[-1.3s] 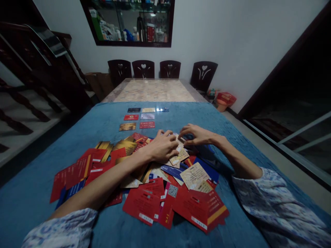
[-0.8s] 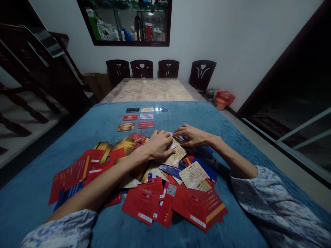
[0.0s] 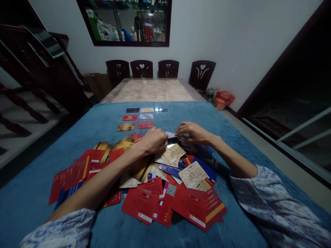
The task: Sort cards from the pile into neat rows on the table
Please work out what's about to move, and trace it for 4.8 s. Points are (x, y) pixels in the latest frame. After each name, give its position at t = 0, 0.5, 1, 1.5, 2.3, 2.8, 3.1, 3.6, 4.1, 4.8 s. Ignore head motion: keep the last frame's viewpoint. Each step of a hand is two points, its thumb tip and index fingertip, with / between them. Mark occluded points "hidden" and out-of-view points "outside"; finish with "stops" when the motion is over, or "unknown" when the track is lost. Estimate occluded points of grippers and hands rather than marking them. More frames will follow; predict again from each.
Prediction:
cream printed card: (172, 138) (173, 136) (171, 133) (170, 127) (167, 124) (166, 122) (162, 116) (152, 109) (147, 106) (146, 108)
left hand: (164, 140)/(163, 145) (162, 139)/(165, 143) (160, 134)/(166, 135) (158, 128)/(165, 127) (159, 126)/(164, 123) (160, 127)/(164, 121) (158, 123)/(159, 117) (149, 116)/(148, 111) (144, 112)/(143, 111) (143, 115)/(141, 114)
right hand: (179, 137)/(174, 140) (178, 135)/(176, 138) (180, 131)/(173, 129) (177, 125)/(172, 123) (175, 126)/(170, 121) (173, 127)/(169, 118) (168, 123)/(166, 117) (158, 115)/(157, 110) (154, 111)/(152, 108) (153, 112)/(151, 112)

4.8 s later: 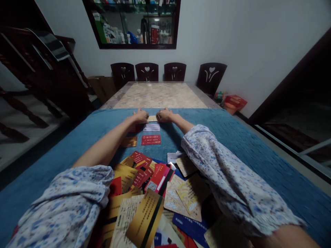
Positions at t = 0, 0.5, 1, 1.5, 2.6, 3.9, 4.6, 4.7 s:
cream printed card: (186, 165) (186, 165) (186, 165) (186, 165) (186, 165) (188, 162) (185, 153) (184, 152)
left hand: (148, 124)/(146, 122) (148, 124)/(146, 123) (148, 119)/(149, 117) (152, 121)/(154, 120) (177, 141)/(181, 139) (182, 171)/(178, 169) (172, 154)/(177, 156) (171, 153)/(179, 151)
right hand: (159, 121)/(157, 120) (160, 121)/(158, 120) (163, 118)/(161, 114) (171, 119)/(168, 119) (197, 138)/(193, 139) (198, 165)/(186, 159) (196, 153)/(187, 148) (195, 152)/(186, 145)

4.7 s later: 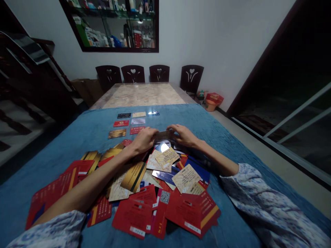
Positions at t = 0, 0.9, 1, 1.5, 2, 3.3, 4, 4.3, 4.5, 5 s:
cream printed card: (163, 136) (162, 134) (162, 134) (162, 133) (162, 133) (150, 124) (145, 118) (143, 116) (141, 115) (139, 114)
left hand: (153, 138)/(159, 136) (154, 140)/(156, 132) (155, 141)/(156, 132) (154, 140)/(156, 132) (153, 139)/(155, 134) (145, 131)/(145, 126) (139, 124)/(141, 120) (137, 122)/(138, 118) (135, 120)/(137, 117) (133, 119)/(135, 116)
right hand: (171, 136)/(165, 132) (172, 139)/(166, 132) (171, 139)/(166, 132) (171, 139)/(166, 131) (170, 139)/(166, 132) (158, 130)/(157, 127) (153, 122)/(152, 120) (150, 120)/(150, 119) (149, 118)/(149, 117) (147, 117)/(145, 116)

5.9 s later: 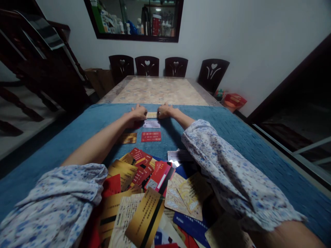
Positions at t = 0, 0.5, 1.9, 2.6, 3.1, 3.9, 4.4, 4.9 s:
left hand: (145, 119)/(146, 118) (144, 120)/(145, 119) (151, 120)/(154, 119) (161, 138)/(161, 141) (171, 152)/(171, 150) (166, 146)/(170, 148) (166, 147)/(172, 149) (173, 157)/(172, 151)
right hand: (160, 118)/(158, 116) (160, 117)/(158, 115) (173, 118)/(167, 119) (187, 135)/(182, 135) (184, 150)/(182, 147) (182, 151)/(178, 147) (180, 156)/(177, 151) (181, 158)/(177, 150)

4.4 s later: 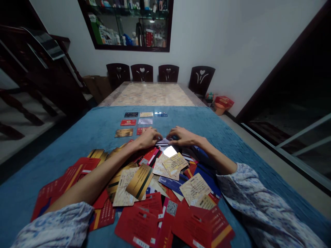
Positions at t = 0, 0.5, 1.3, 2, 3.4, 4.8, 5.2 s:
pale lavender card: (164, 141) (165, 141) (164, 136) (166, 132) (163, 131) (146, 120) (145, 120)
left hand: (157, 139)/(162, 140) (162, 145)/(162, 142) (158, 135)/(161, 137) (156, 131)/(161, 131) (155, 136)/(157, 132) (140, 125)/(142, 121) (139, 126)/(141, 123)
right hand: (167, 145)/(166, 141) (168, 145)/(166, 141) (168, 135)/(168, 138) (172, 131)/(168, 129) (170, 138)/(168, 131) (153, 125)/(152, 122) (152, 125)/(152, 123)

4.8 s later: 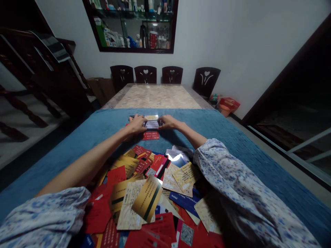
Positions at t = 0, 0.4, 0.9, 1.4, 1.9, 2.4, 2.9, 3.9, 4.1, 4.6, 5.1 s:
dark blue card: hidden hidden hidden hidden hidden hidden hidden (211, 154) (209, 153) (206, 152) (204, 152)
left hand: (145, 129)/(147, 125) (143, 129)/(146, 126) (142, 130)/(145, 127) (142, 130)/(146, 125) (146, 127)/(150, 122) (158, 131)/(159, 131) (173, 138)/(176, 139) (212, 165)/(203, 159) (208, 161)/(199, 157) (203, 157)/(196, 157) (201, 153)/(195, 155)
right hand: (159, 129)/(158, 125) (157, 129)/(157, 127) (158, 129)/(156, 127) (158, 129)/(156, 126) (165, 124)/(161, 122) (179, 129)/(175, 130) (195, 137)/(191, 139) (213, 155)/(206, 151) (212, 156)/(204, 150) (211, 159)/(203, 151) (212, 155)/(207, 154)

